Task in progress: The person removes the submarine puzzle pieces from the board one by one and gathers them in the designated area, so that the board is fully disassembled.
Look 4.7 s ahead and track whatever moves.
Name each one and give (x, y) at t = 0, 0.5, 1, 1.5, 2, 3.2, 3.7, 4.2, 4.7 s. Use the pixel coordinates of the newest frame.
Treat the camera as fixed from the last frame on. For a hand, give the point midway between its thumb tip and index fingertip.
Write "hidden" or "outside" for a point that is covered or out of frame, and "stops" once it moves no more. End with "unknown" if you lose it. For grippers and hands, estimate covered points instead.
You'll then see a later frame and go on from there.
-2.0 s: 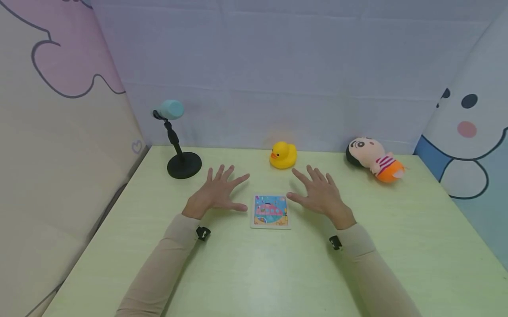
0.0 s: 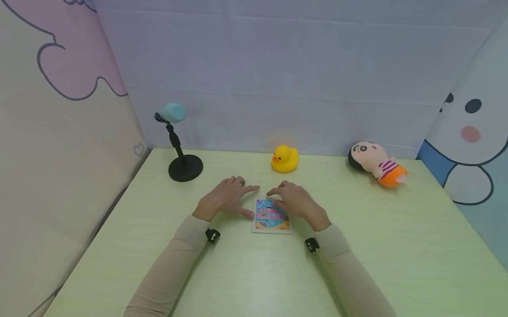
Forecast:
blue and pink corner puzzle piece: (262, 203) (262, 203) (262, 203) (262, 203) (262, 203) (261, 202) (262, 201) (265, 201) (273, 200)
right hand: (269, 201) (262, 204) (259, 206) (258, 207) (258, 207) (259, 205) (259, 202) (264, 199) (275, 196)

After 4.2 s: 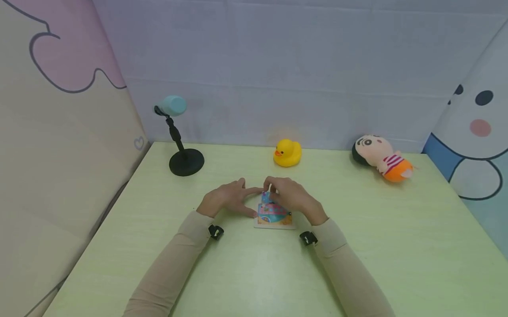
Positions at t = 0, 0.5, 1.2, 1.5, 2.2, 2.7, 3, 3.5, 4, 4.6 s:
blue and pink corner puzzle piece: (267, 196) (275, 196) (286, 195) (291, 194) (302, 195) (304, 195) stops
right hand: (266, 195) (277, 192) (288, 191) (293, 191) (303, 192) (306, 192) (305, 193) (304, 194) (300, 195) (291, 196)

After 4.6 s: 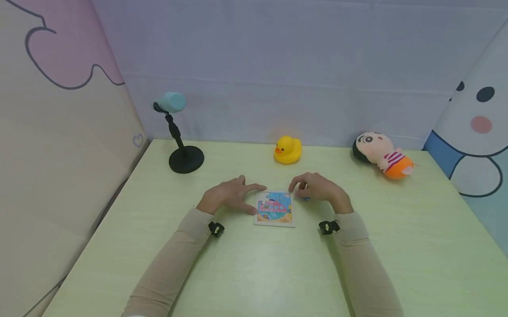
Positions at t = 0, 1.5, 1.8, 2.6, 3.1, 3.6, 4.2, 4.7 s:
right hand: (292, 194) (271, 201) (269, 202) (269, 200) (268, 200) (268, 199) (271, 194) (276, 191)

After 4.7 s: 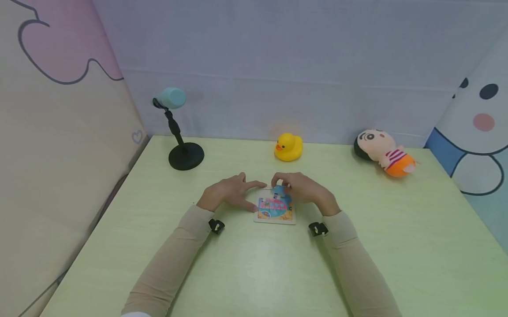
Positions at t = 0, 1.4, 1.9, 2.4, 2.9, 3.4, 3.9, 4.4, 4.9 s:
blue edge puzzle piece: (279, 190) (305, 189) (313, 189) (318, 193) stops
right hand: (277, 189) (304, 187) (312, 187) (317, 191) (319, 189) (317, 189) (315, 187) (303, 188) (288, 195)

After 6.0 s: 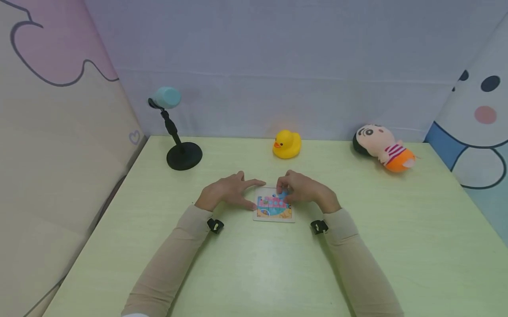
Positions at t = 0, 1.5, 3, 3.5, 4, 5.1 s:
blue corner puzzle piece: (283, 195) (299, 187) (318, 184) (327, 185) (333, 188) (338, 192)
right hand: (281, 198) (297, 183) (315, 179) (326, 180) (330, 183) (335, 186)

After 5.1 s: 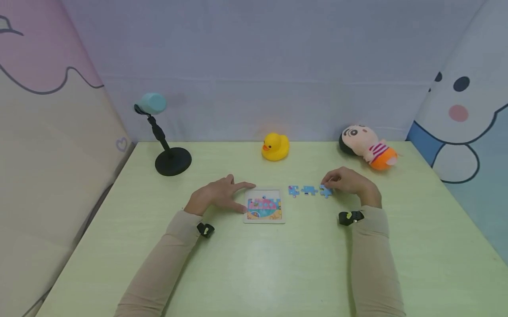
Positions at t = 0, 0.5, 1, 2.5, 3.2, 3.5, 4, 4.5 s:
right hand: (323, 186) (323, 186) (324, 186) (299, 184) (280, 192) (274, 195) (264, 202) (257, 206)

